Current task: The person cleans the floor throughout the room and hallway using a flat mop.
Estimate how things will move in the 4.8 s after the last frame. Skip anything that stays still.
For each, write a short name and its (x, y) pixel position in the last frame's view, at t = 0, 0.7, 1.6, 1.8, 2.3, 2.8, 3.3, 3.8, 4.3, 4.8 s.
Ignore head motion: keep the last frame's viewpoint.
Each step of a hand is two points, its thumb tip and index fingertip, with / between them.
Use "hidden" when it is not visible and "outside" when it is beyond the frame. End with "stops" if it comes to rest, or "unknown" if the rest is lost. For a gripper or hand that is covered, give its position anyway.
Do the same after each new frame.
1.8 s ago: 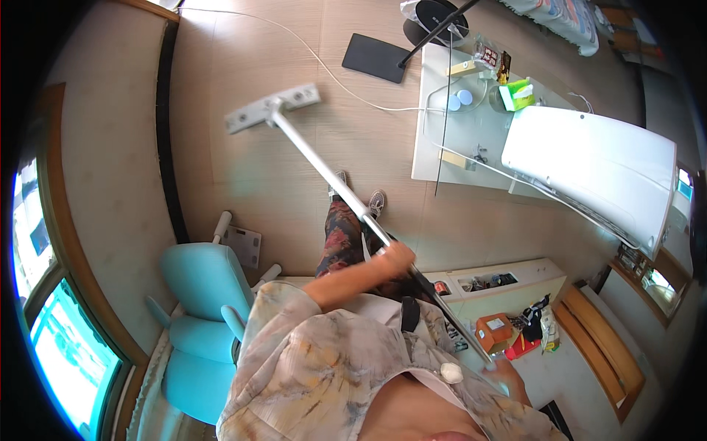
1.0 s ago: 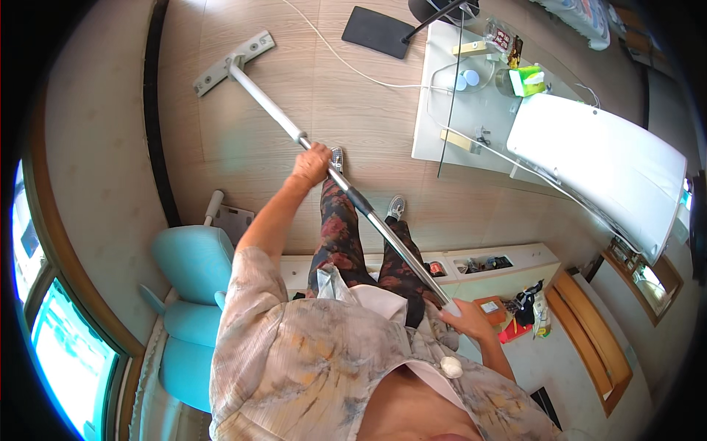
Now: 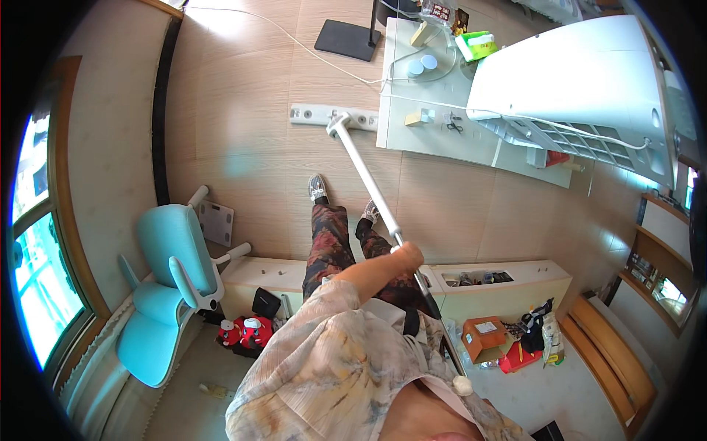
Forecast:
flat mop with white and silver pole: (394, 230) (382, 198) (379, 163) (384, 183) (394, 248) (236, 161) (232, 168) (352, 205) (262, 176) (184, 176)
left hand: (401, 274)/(405, 265) (394, 236)/(394, 233) (387, 205)/(389, 201) (391, 222)/(394, 218) (416, 285)/(415, 279) (266, 183)/(266, 179) (270, 182)/(267, 181) (402, 242)/(400, 236) (315, 196)/(313, 191) (235, 173)/(233, 171)
right hand: (454, 397)/(454, 398) (447, 390)/(446, 391) (450, 366)/(456, 370) (467, 381)/(475, 385) (506, 413)/(510, 411) (390, 287)/(404, 287) (381, 270)/(396, 270) (524, 331)/(538, 326) (454, 259)/(465, 246) (319, 202)/(334, 188)

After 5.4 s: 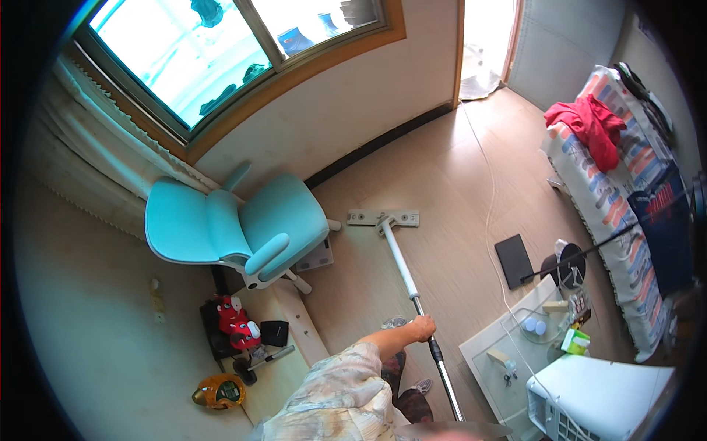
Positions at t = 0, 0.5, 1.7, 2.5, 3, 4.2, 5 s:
flat mop with white and silver pole: (414, 297) (436, 398) (407, 382) outside (458, 391) outside outside
left hand: (427, 336)/(426, 332) (450, 436)/(450, 431) (424, 410)/(423, 407) outside (460, 417)/(460, 413) outside outside

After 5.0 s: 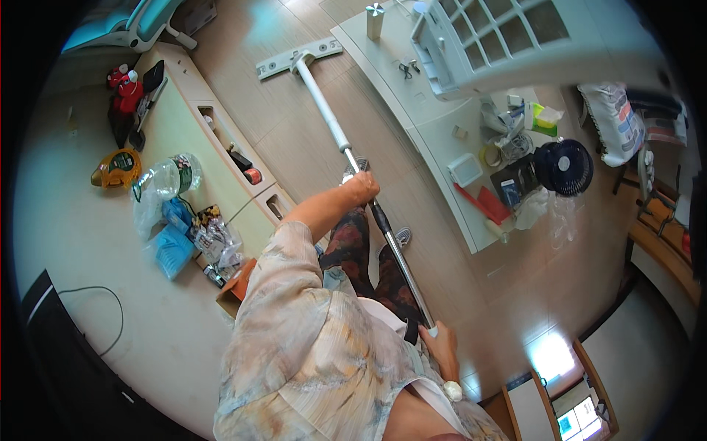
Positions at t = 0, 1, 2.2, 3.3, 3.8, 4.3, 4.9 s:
flat mop with white and silver pole: (345, 148) (362, 194) (435, 285) (411, 213) (454, 282) (477, 329) (437, 274)
left hand: (365, 193)/(364, 189) (388, 241)/(387, 237) (460, 313)/(459, 310) (424, 236)/(426, 230) (464, 303)/(463, 300) (490, 358)/(490, 355) (444, 290)/(445, 285)
right hand: (421, 328)/(435, 332) (455, 346)/(467, 349) (520, 383)/(528, 382) (481, 336)/(491, 339) (501, 379)/(508, 380) (519, 411)/(525, 411) (486, 367)/(493, 368)

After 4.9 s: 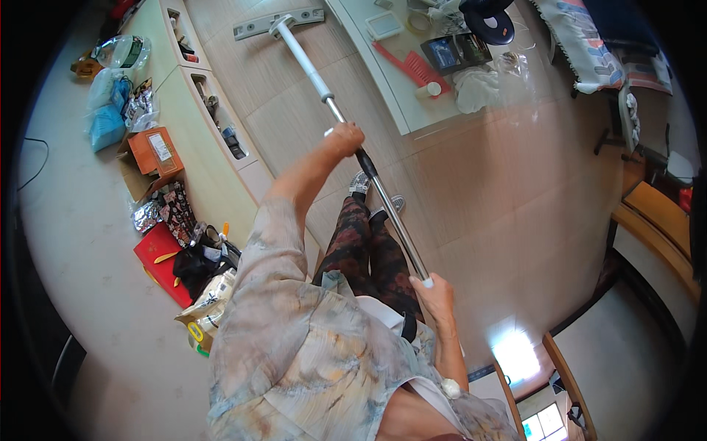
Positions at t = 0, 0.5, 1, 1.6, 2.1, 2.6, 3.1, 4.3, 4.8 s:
flat mop with white and silver pole: (327, 97) (368, 161) (419, 263) (400, 228) (390, 219) (455, 276) (498, 315) (513, 306) (526, 305)
left hand: (350, 150)/(351, 144) (390, 216)/(389, 209) (435, 307)/(435, 301) (419, 271)/(419, 264) (405, 249)/(403, 244) (466, 303)/(465, 299) (506, 348)/(507, 346) (520, 330)/(519, 328) (531, 331)/(531, 329)
right hand: (414, 281)/(429, 288) (444, 336)/(455, 343) (475, 391)/(483, 393) (475, 355)/(485, 357) (477, 338)/(487, 339) (513, 372)/(520, 371) (535, 404)/(540, 402) (553, 379)/(558, 379) (557, 379)/(561, 378)

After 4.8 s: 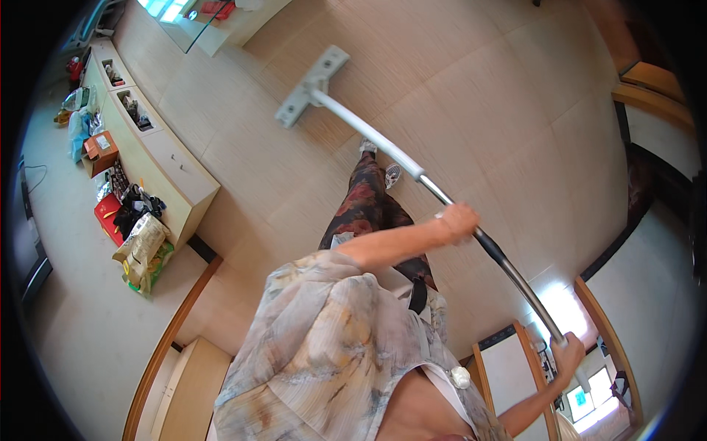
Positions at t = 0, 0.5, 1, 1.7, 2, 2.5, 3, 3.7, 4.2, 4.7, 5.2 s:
flat mop with white and silver pole: (420, 174) (288, 100) (417, 66) outside outside hidden hidden outside outside outside outside
left hand: (460, 231)/(460, 226) (334, 131)/(335, 129) (464, 124)/(461, 123) (503, 48)/(499, 47) outside outside outside (498, 12)/(496, 13) (509, 8)/(506, 8) outside outside
right hand: (554, 340)/(563, 338) (484, 200)/(502, 197) (591, 258)/(606, 261) (604, 209)/(608, 207) (608, 137)/(610, 148) outside outside (645, 138)/(646, 144) (647, 138)/(650, 144) outside (616, 74)/(623, 86)

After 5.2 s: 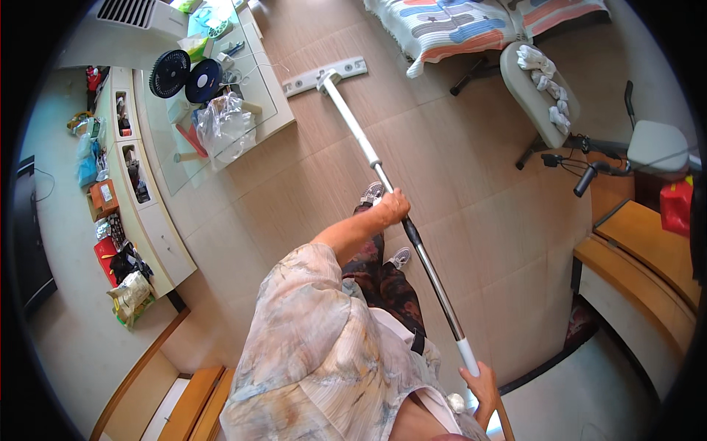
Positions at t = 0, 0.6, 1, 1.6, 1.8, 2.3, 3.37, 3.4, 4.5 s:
flat mop with white and silver pole: (376, 164) (421, 308) (420, 259) (426, 243) (415, 281) (407, 351) (382, 338) (384, 341) (299, 373)
left hand: (396, 213)/(399, 210) (435, 348)/(436, 346) (431, 312)/(432, 309) (426, 293)/(428, 288) (417, 326)/(419, 320) (414, 392)/(416, 385) (395, 357)/(394, 353) (398, 362)/(397, 359) (325, 364)/(324, 361)
right hand: (462, 372)/(472, 374) outside (459, 429)/(467, 431) (434, 416)/(440, 419) (428, 431)/(435, 433) outside (431, 440)/(439, 440) outside (402, 422)/(410, 422)

